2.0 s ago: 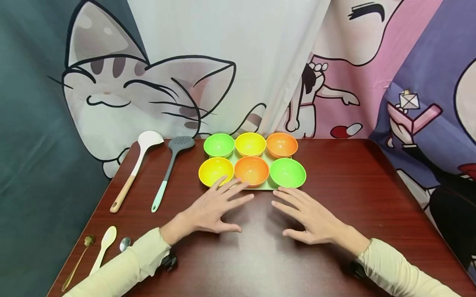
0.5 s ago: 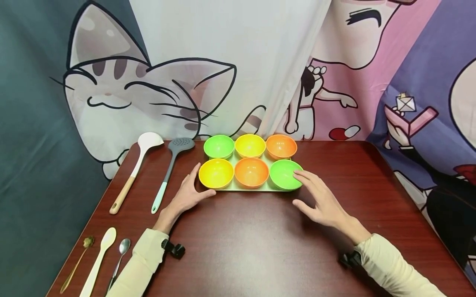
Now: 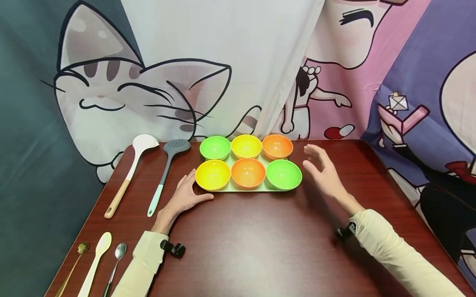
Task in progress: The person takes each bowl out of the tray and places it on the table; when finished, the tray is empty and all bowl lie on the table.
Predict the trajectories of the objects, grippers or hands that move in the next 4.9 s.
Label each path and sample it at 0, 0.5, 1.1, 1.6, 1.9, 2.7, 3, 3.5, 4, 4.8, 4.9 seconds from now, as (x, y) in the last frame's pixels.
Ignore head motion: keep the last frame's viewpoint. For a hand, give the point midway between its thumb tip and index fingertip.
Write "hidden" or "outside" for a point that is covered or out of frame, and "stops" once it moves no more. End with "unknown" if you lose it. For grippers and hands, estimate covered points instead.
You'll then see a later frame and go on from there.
orange bowl: (277, 147) (277, 147) (277, 147) (277, 147) (275, 148) (281, 146) (294, 144) (319, 148) (341, 149) (361, 150) (362, 150)
right hand: (306, 154) (305, 136) (294, 137) (291, 141) (287, 143) (294, 141) (307, 138) (334, 144) (357, 150) (379, 157) (379, 157)

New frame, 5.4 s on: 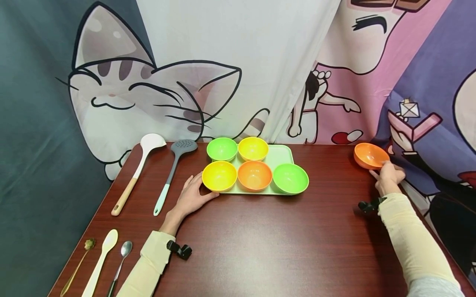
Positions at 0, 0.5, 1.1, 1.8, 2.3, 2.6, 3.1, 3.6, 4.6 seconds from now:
right hand: (389, 165) (388, 164) (386, 166) (368, 163) (348, 154) (336, 150) (328, 148) (316, 143) (296, 139)

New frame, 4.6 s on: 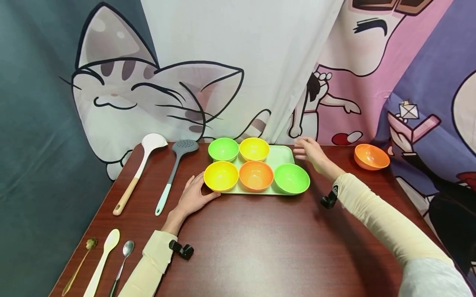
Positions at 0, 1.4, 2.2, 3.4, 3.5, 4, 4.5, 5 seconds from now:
yellow bowl: (254, 149) (254, 149) (254, 149) (264, 145) (266, 144) (276, 144) (288, 145) (299, 145)
right hand: (297, 140) (271, 134) (265, 145) (274, 139) (275, 137) (286, 135) (298, 137) (310, 140)

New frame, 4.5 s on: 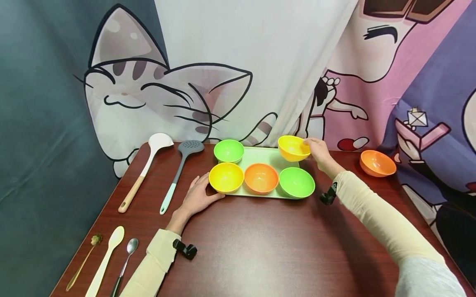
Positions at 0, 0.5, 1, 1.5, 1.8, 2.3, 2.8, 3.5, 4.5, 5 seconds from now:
yellow bowl: (294, 148) (305, 149) (317, 154) (326, 160) (333, 160) (341, 160) (346, 161) stops
right hand: (304, 141) (316, 144) (330, 150) (342, 160) (348, 163) (353, 167) (359, 169) (359, 168) (368, 172) (373, 169)

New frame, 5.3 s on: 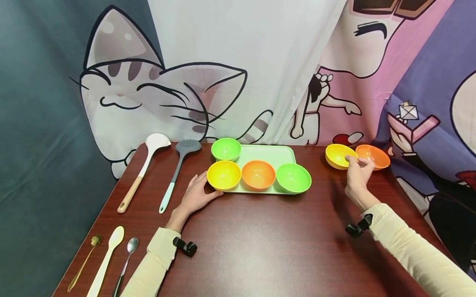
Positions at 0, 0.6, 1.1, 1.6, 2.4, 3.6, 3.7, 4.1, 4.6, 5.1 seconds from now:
green bowl: (226, 149) (226, 149) (226, 149) (226, 149) (226, 149) (226, 149) (226, 149) (225, 149) (230, 147) (248, 135)
right hand: (356, 156) (343, 148) (327, 143) (301, 138) (269, 133) (238, 138) (237, 140) (240, 145) (243, 141) (261, 129)

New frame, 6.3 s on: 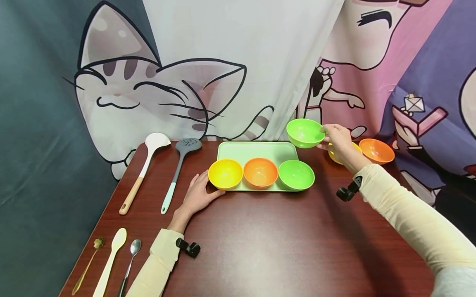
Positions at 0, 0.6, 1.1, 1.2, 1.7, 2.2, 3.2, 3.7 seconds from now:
green bowl: (305, 133) (312, 141) (311, 150) stops
right hand: (321, 128) (328, 143) (327, 154) (327, 156) (328, 159) (328, 159) (316, 169) (310, 171)

